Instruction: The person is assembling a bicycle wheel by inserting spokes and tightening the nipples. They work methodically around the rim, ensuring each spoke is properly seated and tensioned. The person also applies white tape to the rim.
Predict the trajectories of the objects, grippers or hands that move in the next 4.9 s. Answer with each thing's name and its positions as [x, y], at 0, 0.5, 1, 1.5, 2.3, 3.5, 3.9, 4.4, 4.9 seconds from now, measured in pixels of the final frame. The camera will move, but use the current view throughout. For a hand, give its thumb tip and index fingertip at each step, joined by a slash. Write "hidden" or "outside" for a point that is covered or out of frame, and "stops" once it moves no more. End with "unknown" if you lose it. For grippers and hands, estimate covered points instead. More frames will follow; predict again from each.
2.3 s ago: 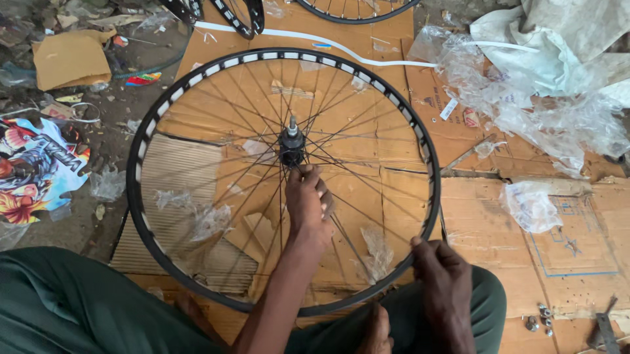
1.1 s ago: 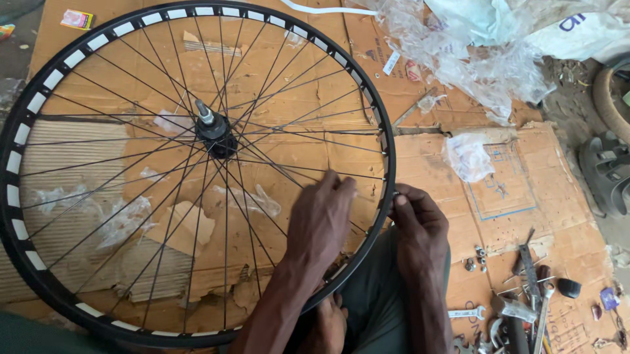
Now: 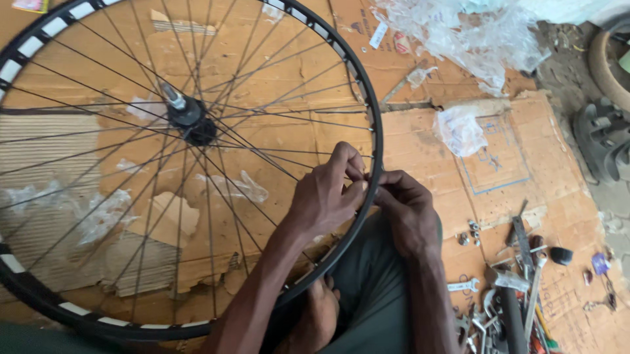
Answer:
black spoked bicycle wheel with white rim marks: [182, 143] [201, 133] [231, 148] [253, 143] [213, 109] [176, 140] [170, 132] [184, 171] [188, 179]
round silver spoke key: hidden hidden hidden [407, 198] [407, 198] hidden [543, 256] [397, 238] [389, 216]
left hand: [361, 180]/[354, 162] [369, 177]/[367, 154] [366, 172]/[365, 149] [369, 147]/[372, 126] [378, 115]/[379, 86] [367, 196]/[328, 201] [334, 205]/[325, 188] [338, 217]/[332, 212] [348, 213]/[350, 203]
right hand: [375, 189]/[374, 181] [450, 205]/[445, 196] [450, 266]/[452, 254] [450, 264]/[454, 253] [436, 242]/[442, 226] [407, 203]/[407, 199] [549, 243]/[547, 237] [378, 225]/[370, 220] [380, 206]/[374, 197]

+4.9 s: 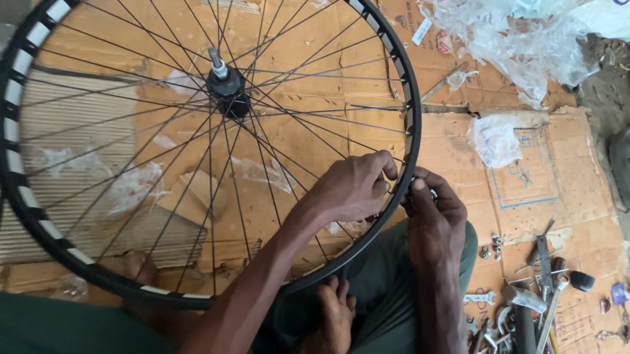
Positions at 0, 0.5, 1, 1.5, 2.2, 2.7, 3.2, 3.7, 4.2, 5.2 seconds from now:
black spoked bicycle wheel with white rim marks: [215, 123] [215, 98] [210, 93] [211, 91] [205, 100] [210, 92] [227, 94] [221, 95] [219, 92] [205, 89]
round silver spoke key: [430, 195] [427, 197] [443, 203] [437, 205] [425, 196] [418, 194] [419, 196] [414, 194] [416, 193] hidden
left hand: [382, 185]/[385, 175] [370, 200]/[366, 191] [383, 191]/[380, 182] [378, 191]/[375, 186] [381, 180]/[386, 167] [396, 169]/[394, 135] [392, 169]/[402, 130] [393, 163]/[392, 130] [399, 163]/[398, 121] [392, 160]/[394, 123]
right hand: [419, 183]/[413, 173] [406, 191]/[408, 184] [419, 193]/[421, 185] [408, 196]/[420, 190] [402, 191]/[405, 184] [398, 182]/[397, 175] [402, 184]/[401, 173] [397, 183]/[398, 173] [399, 179]/[399, 172] [399, 178]/[401, 173]

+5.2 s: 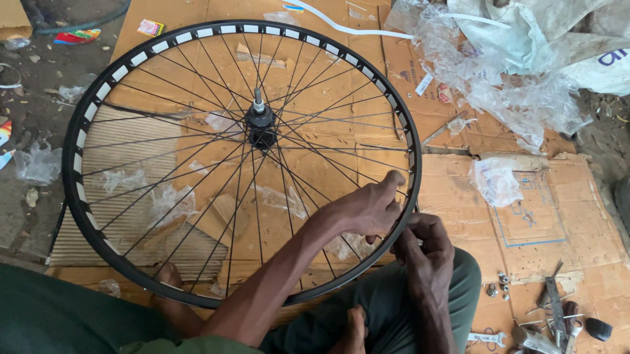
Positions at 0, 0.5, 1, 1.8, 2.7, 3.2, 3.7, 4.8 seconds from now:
black spoked bicycle wheel with white rim marks: [246, 157] [246, 155] [256, 155] [312, 144] [308, 142] [302, 140] [304, 137] [285, 123]
round silver spoke key: hidden hidden hidden hidden [408, 252] [390, 261] [384, 265] [350, 264]
left hand: [397, 211]/[397, 182] [395, 210]/[395, 179] [354, 166]/[350, 142] [159, 152]/[156, 136] [146, 146]/[162, 157] [156, 189]/[179, 181] [161, 154]/[173, 150] [149, 162]/[169, 163]
right hand: [405, 227]/[406, 223] [405, 224]/[404, 220] [416, 221]/[410, 208] [429, 222]/[420, 209] [407, 220]/[400, 216] [398, 224]/[380, 233] [391, 239]/[377, 237] [349, 236]/[340, 249]

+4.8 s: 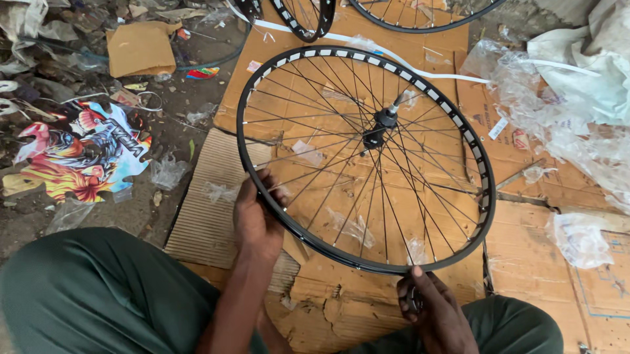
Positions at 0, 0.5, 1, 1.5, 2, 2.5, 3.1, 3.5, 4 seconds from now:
black spoked bicycle wheel with white rim marks: [367, 155] [368, 153] [361, 153] [365, 162] [354, 151] [372, 157] [373, 157] [366, 154] [374, 157]
round silver spoke key: [415, 298] [427, 291] [436, 281] [431, 292] [454, 271] [435, 287] [433, 287] [430, 283] [441, 277]
left hand: [251, 176]/[265, 179] [250, 185]/[263, 180] [248, 196]/[261, 192] [254, 206]/[272, 200] [242, 191]/[259, 188] [252, 188]/[268, 188] [247, 174]/[264, 185] [244, 176]/[260, 186] [250, 181]/[268, 186]
right hand: [417, 269]/[405, 281] [449, 266]/[423, 267] [454, 255]/[434, 256] [447, 268]/[427, 269] [475, 252]/[455, 248] [449, 260]/[427, 258] [450, 263]/[432, 263] [441, 261]/[430, 256] [445, 257]/[439, 258]

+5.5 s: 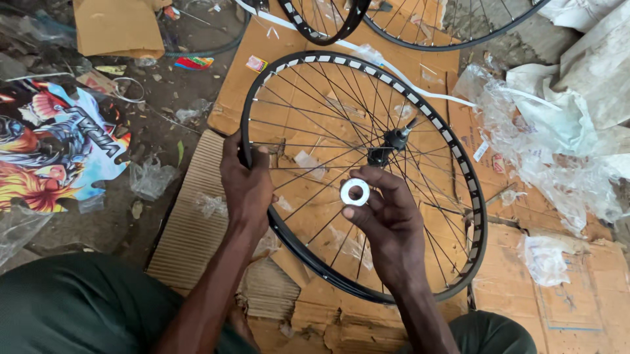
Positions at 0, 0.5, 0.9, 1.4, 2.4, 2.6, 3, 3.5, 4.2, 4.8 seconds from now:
black spoked bicycle wheel with white rim marks: [366, 174] [363, 186] [360, 181] [360, 184] [363, 182] [361, 184] stops
round silver spoke key: [354, 193] [329, 155] [271, 132] [263, 128] [267, 130] [263, 130] [271, 127] [262, 136] [265, 135] [269, 137]
left hand: [266, 148]/[254, 131] [239, 131]/[257, 135] [240, 129]/[254, 133] [240, 130]/[255, 130] [237, 130]/[251, 133] [236, 129]/[251, 131] [239, 126]/[252, 129] [239, 135]/[252, 135] stops
right hand: [347, 213]/[362, 177] [320, 169]/[332, 146] [273, 141]/[273, 123] [264, 142]/[270, 127] [265, 137]/[283, 119] [258, 149]/[269, 129] [267, 138]/[276, 124] [267, 149]/[260, 133] [262, 149]/[270, 136] [270, 152]/[274, 141]

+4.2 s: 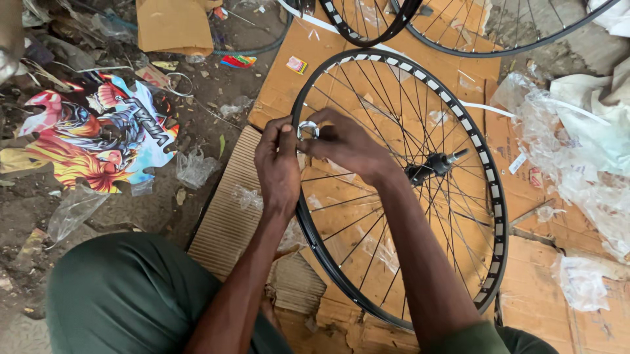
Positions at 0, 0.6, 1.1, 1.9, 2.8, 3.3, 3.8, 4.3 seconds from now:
round silver spoke key: [308, 131] [309, 133] [310, 129] [309, 130] [304, 126] [331, 113] [313, 108] [310, 106]
left hand: [288, 127]/[298, 123] [286, 128]/[297, 124] [286, 127]/[294, 126] [284, 126]/[293, 123] [283, 124]/[290, 133] stops
right hand: [305, 144]/[313, 132] [310, 148]/[314, 137] [304, 143]/[311, 136] [305, 144]/[310, 138] [302, 140]/[310, 128] [322, 123]/[330, 103] [309, 118]/[319, 112] [304, 117]/[317, 108]

